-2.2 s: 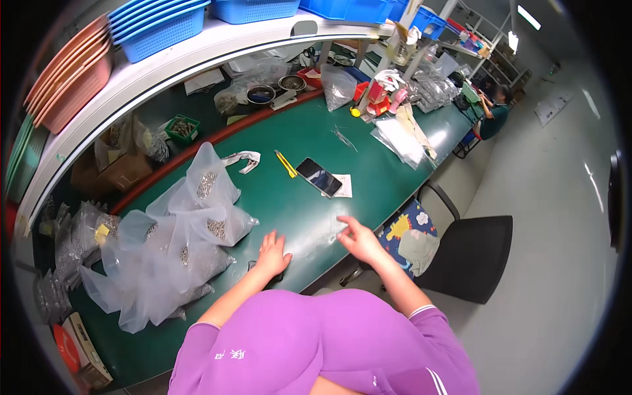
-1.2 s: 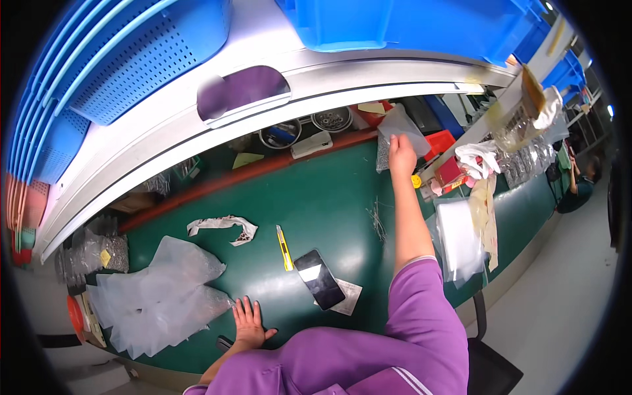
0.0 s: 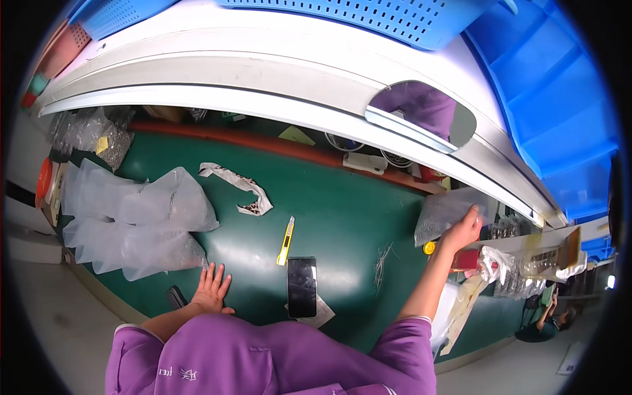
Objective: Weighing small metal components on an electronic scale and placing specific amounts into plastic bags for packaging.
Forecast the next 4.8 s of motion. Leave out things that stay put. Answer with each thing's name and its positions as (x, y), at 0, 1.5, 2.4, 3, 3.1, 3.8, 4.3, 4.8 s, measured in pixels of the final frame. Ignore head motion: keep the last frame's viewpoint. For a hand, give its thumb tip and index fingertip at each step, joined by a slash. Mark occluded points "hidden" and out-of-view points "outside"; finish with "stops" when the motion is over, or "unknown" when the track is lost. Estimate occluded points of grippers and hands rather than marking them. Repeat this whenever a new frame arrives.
translucent plastic bag of metal parts: (444, 214) (39, 304) (23, 176) (32, 172) stops
right hand: (476, 208)/(465, 214) (36, 295)/(42, 295) (22, 169)/(25, 170) (31, 178)/(30, 175) (30, 178)/(28, 177) (33, 207)/(30, 205) (45, 240)/(42, 238) (47, 243)/(44, 241)

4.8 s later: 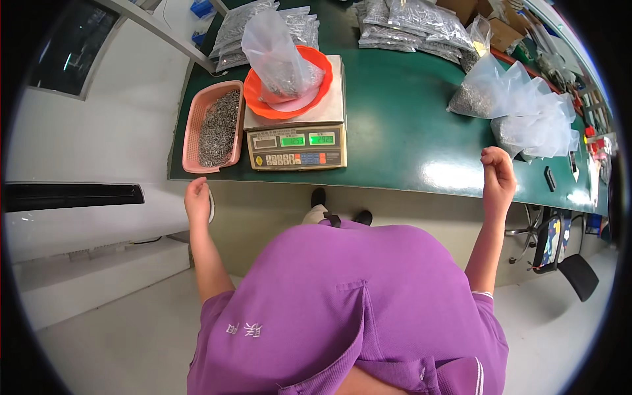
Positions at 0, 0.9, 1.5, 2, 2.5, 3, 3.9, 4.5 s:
translucent plastic bag of metal parts: (279, 61) (279, 61) (279, 61) (279, 61) (280, 74) (279, 72) (283, 64) (283, 64)
handful of small metal parts: hidden hidden (212, 130) (197, 108) (267, 17) (286, 40) hidden hidden
left hand: (205, 184)/(203, 179) (244, 131)/(238, 126) (212, 120)/(211, 124) (199, 93)/(196, 101) outside/(269, 11) (305, 35)/(291, 41) (183, 47)/(181, 53) (225, 141)/(224, 130)
right hand: (488, 163)/(486, 162) (402, 181)/(395, 176) (343, 165)/(333, 159) (290, 60)/(281, 46) (294, 67)/(292, 58) (298, 82)/(301, 73) (410, 205)/(412, 200) (345, 252)/(347, 250)

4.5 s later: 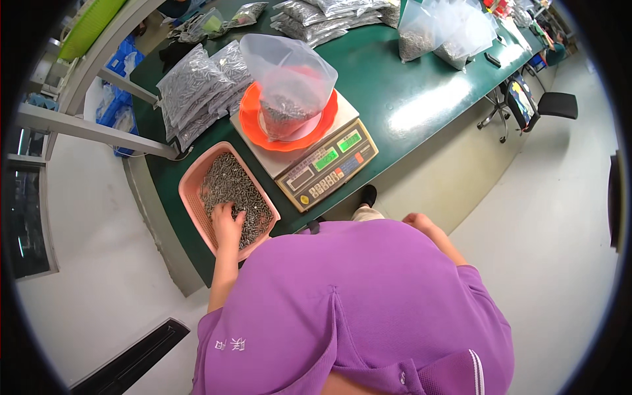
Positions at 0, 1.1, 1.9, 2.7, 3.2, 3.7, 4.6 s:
left hand: (241, 212)/(231, 204) (234, 237)/(231, 233) (235, 236)/(234, 233) stops
right hand: (406, 226)/(405, 224) (277, 97)/(277, 95) (270, 55)/(271, 63) (239, 223)/(233, 223) (350, 57)/(333, 49) (311, 52)/(304, 50) (279, 98)/(291, 87)

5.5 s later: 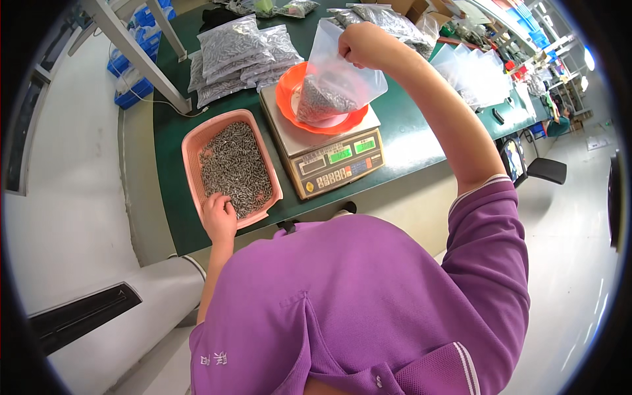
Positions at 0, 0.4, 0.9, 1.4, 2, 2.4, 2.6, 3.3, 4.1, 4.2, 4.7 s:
left hand: (227, 204)/(226, 200) (223, 200)/(227, 193) (255, 208)/(268, 204) (257, 203)/(272, 203) (245, 189)/(272, 181) (248, 194)/(269, 191) (258, 195)/(274, 188) (223, 197)/(225, 190) (214, 181)/(219, 178) (214, 180)/(219, 177) (211, 176)/(211, 171)
right hand: (353, 56)/(344, 54) (279, 164)/(264, 160) (281, 240)/(275, 233) (281, 235)/(276, 227) (280, 199)/(264, 193) (276, 204)/(270, 199) (278, 201)/(274, 198) (360, 46)/(355, 40) (505, 158)/(502, 149) (507, 160)/(505, 152) (511, 155)/(508, 146)

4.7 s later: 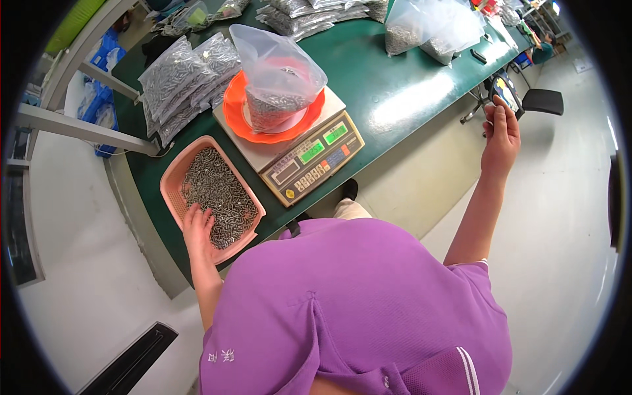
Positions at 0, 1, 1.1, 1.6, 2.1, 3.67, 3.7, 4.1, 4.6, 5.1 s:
translucent plastic bag of metal parts: (278, 81) (274, 73) (271, 75) (305, 10) (431, 47) (435, 51) stops
left hand: (196, 210)/(196, 203) (271, 93)/(268, 62) (260, 90)/(258, 72) (266, 8)/(266, 16) (419, 44)/(418, 44) (378, 123)/(365, 110) (380, 123)/(365, 109) (382, 121)/(356, 110) unknown
right hand: (501, 109)/(496, 98) (279, 64)/(280, 48) (285, 60)/(278, 58) outside (448, 32)/(440, 24) (463, 64)/(464, 66) (465, 66)/(463, 65) (471, 56)/(467, 48) (477, 38)/(474, 35) (478, 27)/(479, 24)

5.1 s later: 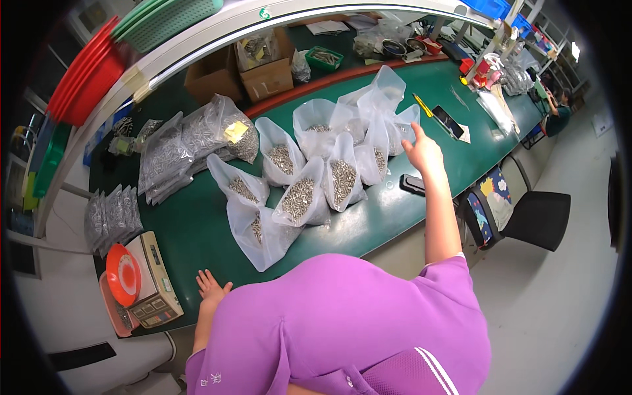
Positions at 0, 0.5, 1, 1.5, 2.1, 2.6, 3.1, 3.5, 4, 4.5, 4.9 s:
right hand: (403, 145)/(412, 133) (384, 103)/(392, 99) (351, 113)/(358, 109) (300, 139)/(304, 130) (250, 204)/(258, 190) (240, 233)/(234, 226) (200, 347)/(198, 340) (151, 351)/(154, 337) (135, 323)/(147, 323) (140, 320)/(142, 305) (127, 321)/(131, 308)

